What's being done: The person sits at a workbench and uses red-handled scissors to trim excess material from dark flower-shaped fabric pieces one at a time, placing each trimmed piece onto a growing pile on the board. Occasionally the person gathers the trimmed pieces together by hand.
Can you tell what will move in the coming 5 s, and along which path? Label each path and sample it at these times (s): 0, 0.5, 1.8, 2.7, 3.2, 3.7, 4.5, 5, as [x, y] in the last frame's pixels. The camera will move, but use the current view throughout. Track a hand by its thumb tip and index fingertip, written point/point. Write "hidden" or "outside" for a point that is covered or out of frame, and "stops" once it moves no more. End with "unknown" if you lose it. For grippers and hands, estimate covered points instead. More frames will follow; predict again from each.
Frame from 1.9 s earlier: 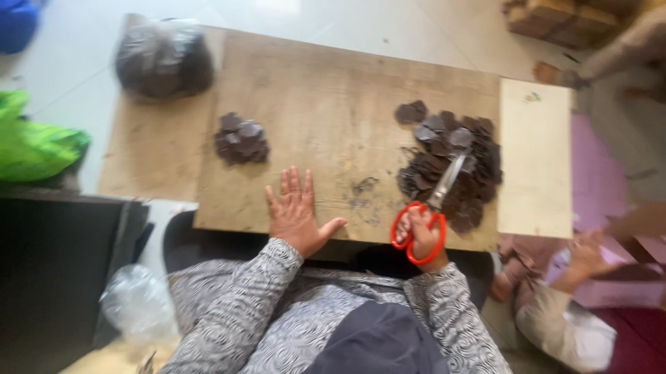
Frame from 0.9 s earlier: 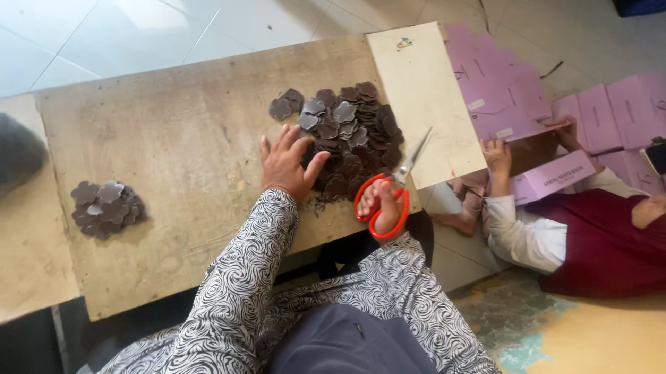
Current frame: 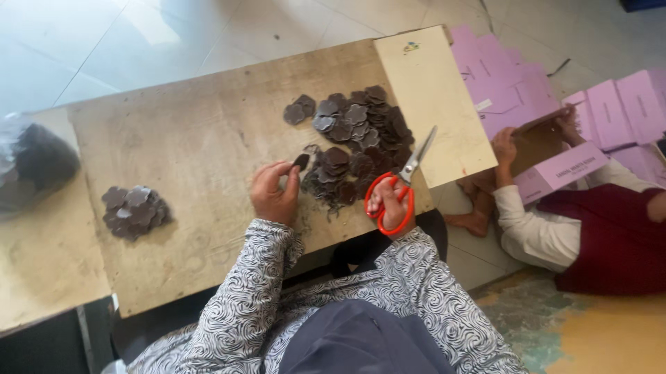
red-handled scissors: [403, 179] [406, 180] [405, 183] [402, 183] [402, 181] [406, 182] [411, 183] [340, 177]
dark flower-shaped fabric piece: [301, 163] [272, 186] [276, 193] [273, 192] [273, 193] [273, 194] [277, 193] [269, 185]
left hand: [295, 168]/[289, 163] [281, 200]/[254, 174] [283, 204]/[268, 186] [282, 202]/[266, 181] [281, 202]/[267, 183] [283, 202]/[265, 184] [281, 200]/[272, 185] [256, 197]/[248, 173]
right hand: [384, 178]/[381, 195] [389, 178]/[386, 193] [386, 181]/[383, 194] [380, 184]/[380, 194] [382, 180]/[380, 190] [384, 180]/[383, 189] [388, 178]/[386, 187] [303, 198]/[309, 196]

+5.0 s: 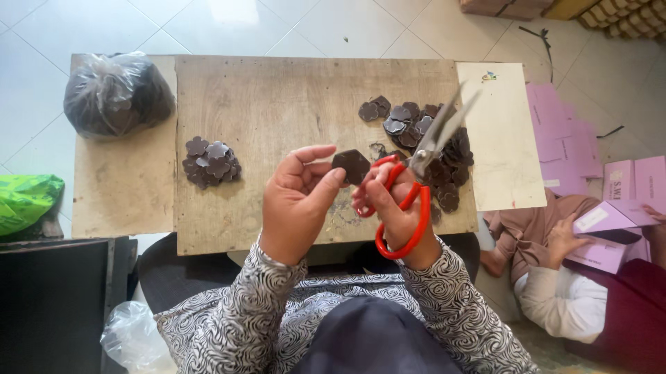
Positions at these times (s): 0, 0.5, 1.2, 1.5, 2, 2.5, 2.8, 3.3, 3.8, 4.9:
red-handled scissors: [415, 172] [396, 201] [368, 224] [368, 223] [365, 222] stops
dark flower-shaped fabric piece: [351, 166] [342, 170] [349, 176] [349, 176] [347, 175] [346, 176] [344, 180] [340, 180] stops
left hand: [337, 175]/[332, 151] [338, 183]/[333, 170] [351, 184]/[340, 185] [350, 185]/[338, 187] [349, 184]/[337, 186] [349, 183]/[337, 186] [352, 185]/[338, 183] [347, 187]/[333, 186] [349, 186]/[333, 185] [341, 192]/[330, 187]
right hand: [376, 186]/[380, 186] [358, 225]/[361, 216] [347, 255]/[333, 229] [348, 250]/[334, 225] [351, 242]/[332, 227] [351, 241]/[334, 226] [355, 235]/[338, 230] [357, 242]/[337, 231] [360, 236]/[341, 236] [370, 246]/[346, 240]

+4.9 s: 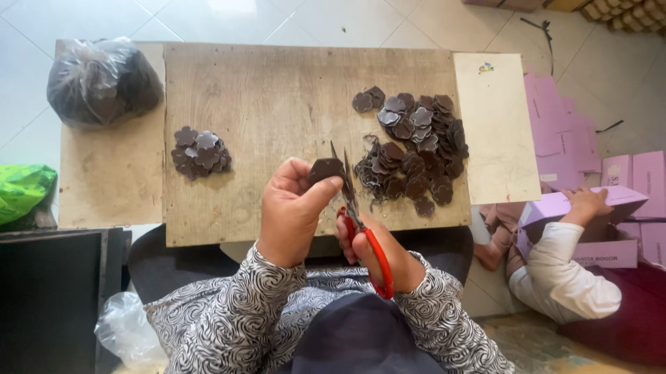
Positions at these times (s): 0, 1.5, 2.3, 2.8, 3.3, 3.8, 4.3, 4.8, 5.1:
dark flower-shaped fabric piece: [328, 172] [328, 174] [330, 178] [331, 179] [330, 179] [332, 185] [330, 183] [334, 182] [335, 185]
right hand: [360, 238]/[338, 233] [359, 239]/[344, 242] [362, 242]/[350, 245] [357, 245]/[341, 243] [355, 247]/[344, 243] [351, 253]/[339, 238] [354, 249]/[338, 241] [362, 246]/[340, 240] [358, 250]/[337, 236]

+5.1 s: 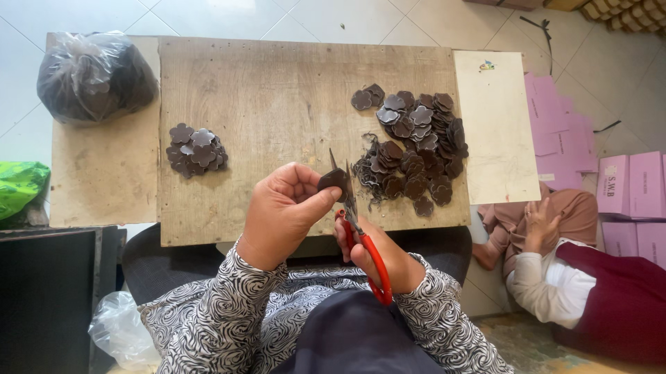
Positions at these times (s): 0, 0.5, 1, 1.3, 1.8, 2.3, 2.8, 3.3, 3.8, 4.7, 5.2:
dark flower-shaped fabric piece: [333, 184] [331, 183] [330, 189] [330, 187] [333, 186] [337, 190] [343, 191] [345, 192] [341, 193] [351, 190] [349, 187]
left hand: [332, 191]/[325, 188] [331, 187]/[324, 184] [326, 195]/[321, 195] [330, 194]/[323, 193] [333, 191]/[326, 187] [339, 195]/[340, 191] [343, 197]/[342, 191] [344, 192]/[345, 189] [340, 194]/[342, 190] [347, 190]/[345, 190] [346, 188]/[342, 185]
right hand: [356, 249]/[335, 235] [363, 248]/[339, 240] [352, 256]/[337, 240] [356, 253]/[340, 242] [359, 252]/[334, 238] [369, 253]/[333, 241] [370, 252]/[333, 235] [370, 245]/[334, 231] [368, 253]/[330, 236] [365, 240]/[342, 235] [364, 234]/[346, 235]

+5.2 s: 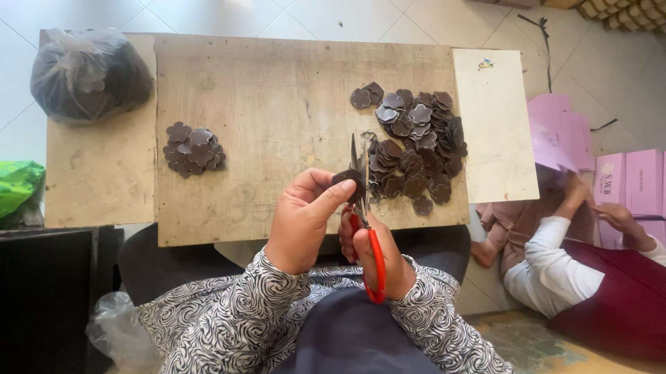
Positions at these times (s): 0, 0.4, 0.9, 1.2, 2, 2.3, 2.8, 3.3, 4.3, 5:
red-handled scissors: [363, 218] [362, 217] [356, 218] [354, 221] [353, 219] [354, 218] [353, 215] [350, 224] stops
dark flower-shaped fabric piece: [349, 186] [346, 184] [331, 179] [325, 181] [326, 176] [328, 175] [327, 175] [321, 179] stops
left hand: [345, 186]/[341, 184] [342, 183]/[341, 181] [329, 179]/[327, 176] [326, 181]/[322, 175] [332, 183]/[328, 171] [333, 181]/[329, 173] [331, 181]/[328, 173] [325, 188]/[312, 168] stops
right hand: [364, 233]/[346, 234] [363, 229]/[347, 236] [353, 229]/[345, 239] [354, 240]/[335, 230] [353, 237]/[332, 227] [352, 235]/[336, 232] [353, 229]/[339, 238] [354, 245]/[334, 239] [351, 248]/[336, 239] [355, 241]/[344, 247]

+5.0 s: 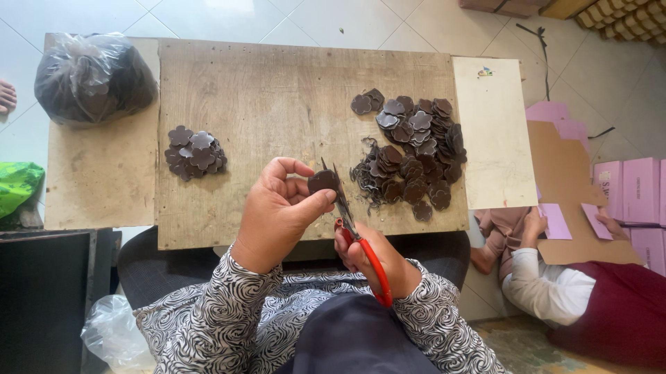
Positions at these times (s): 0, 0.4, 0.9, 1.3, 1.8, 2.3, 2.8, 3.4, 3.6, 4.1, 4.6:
dark flower-shaped fabric piece: [324, 184] [328, 188] [326, 186] [324, 183] [321, 182] [324, 186] [324, 188] [332, 191] [332, 193] [334, 196] [336, 197]
left hand: [328, 194]/[312, 173] [328, 198]/[314, 175] [327, 196]/[311, 177] [325, 194]/[309, 175] [321, 190]/[304, 172] [324, 195]/[304, 174] [323, 195]/[301, 178] [330, 200]/[322, 190] [332, 200]/[328, 196] [335, 204]/[336, 199] [338, 204]/[338, 200]
right hand: [355, 247]/[343, 252] [357, 256]/[334, 245] [357, 252]/[342, 250] [355, 255]/[338, 248] [357, 247]/[345, 252] [349, 255]/[338, 248] [354, 252]/[343, 250] [358, 256]/[329, 241] [362, 258]/[331, 243] [363, 259]/[330, 247] [368, 260]/[331, 249]

